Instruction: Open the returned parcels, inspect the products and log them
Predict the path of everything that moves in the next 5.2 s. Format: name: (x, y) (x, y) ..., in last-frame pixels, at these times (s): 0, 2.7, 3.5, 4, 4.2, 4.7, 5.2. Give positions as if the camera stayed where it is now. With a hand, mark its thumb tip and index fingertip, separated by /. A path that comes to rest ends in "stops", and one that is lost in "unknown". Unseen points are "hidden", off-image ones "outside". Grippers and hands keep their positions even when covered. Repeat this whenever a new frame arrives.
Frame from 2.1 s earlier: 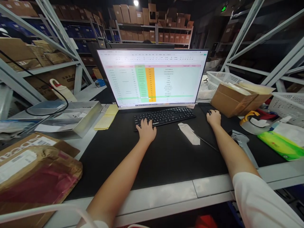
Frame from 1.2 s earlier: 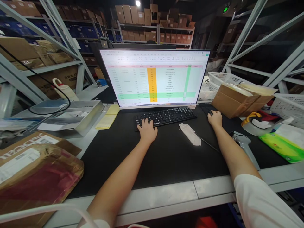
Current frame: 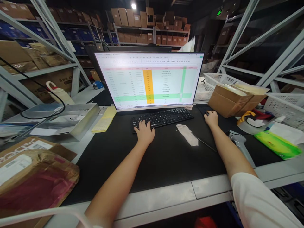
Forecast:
brown cardboard parcel with pink tape: (33, 184) (104, 162) (84, 164) (108, 162) (112, 159) (116, 157) (130, 157)
gray barcode scanner: (237, 141) (238, 142) (223, 160) (237, 145) (240, 142) stops
left hand: (152, 128)/(149, 122) (75, 194)/(94, 149) (50, 179)/(57, 147) (65, 178)/(71, 155) (71, 170)/(77, 158) (88, 178)/(89, 162) (97, 160)/(96, 146)
right hand: (206, 114)/(207, 111) (232, 141)/(232, 137) (216, 175)/(222, 177) (227, 135)/(226, 136) (187, 125)/(186, 122) (172, 126)/(171, 124) (162, 161)/(155, 150)

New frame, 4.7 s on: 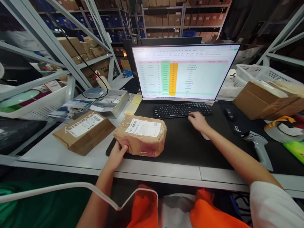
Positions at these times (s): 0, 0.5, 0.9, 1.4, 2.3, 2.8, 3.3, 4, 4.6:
brown cardboard parcel with pink tape: (141, 135) (153, 138) (162, 134) (159, 130) (156, 136) (127, 149) (130, 136) (128, 133) (130, 138)
thin black utility knife: (221, 140) (221, 140) (217, 138) (216, 142) (210, 109) (155, 135) (161, 139) (156, 135) (174, 114)
left hand: (127, 143)/(125, 133) (135, 132)/(132, 123) (165, 133)/(164, 127) (174, 145)/(173, 129) (163, 154)/(168, 142) (108, 155)/(103, 144) (148, 147)/(138, 135) (144, 141)/(138, 137) (136, 148)/(130, 136)
right hand: (189, 119)/(188, 117) (179, 143)/(172, 134) (214, 139)/(218, 135) (216, 146)/(211, 139) (209, 112)/(208, 109) (154, 140)/(154, 142) (167, 144)/(164, 138) (161, 137)/(157, 133) (177, 116)/(177, 117)

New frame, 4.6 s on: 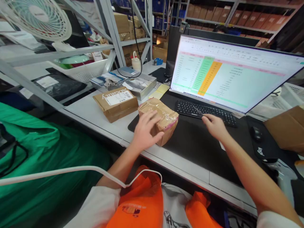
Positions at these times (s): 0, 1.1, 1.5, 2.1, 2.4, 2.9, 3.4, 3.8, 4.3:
brown cardboard parcel with pink tape: (159, 120) (171, 126) (172, 126) (173, 128) (170, 129) (169, 126) (168, 125) (176, 131) (175, 130)
thin black utility knife: (199, 113) (169, 126) (194, 120) (214, 139) (214, 139) (214, 139) (214, 139) (214, 139) hidden
left hand: (161, 131)/(159, 119) (164, 134)/(168, 134) (166, 134)/(168, 134) (167, 123)/(172, 109) (166, 121)/(174, 112) (166, 103)/(173, 104) (172, 107)/(165, 112) (173, 127)/(177, 123) unknown
right hand: (203, 116)/(201, 117) (183, 132)/(174, 125) (202, 123)/(199, 119) (213, 128)/(212, 124) (175, 129)/(175, 119) (173, 130)/(172, 120) (175, 133)/(180, 133) (185, 144)/(182, 137) (194, 115)/(195, 119)

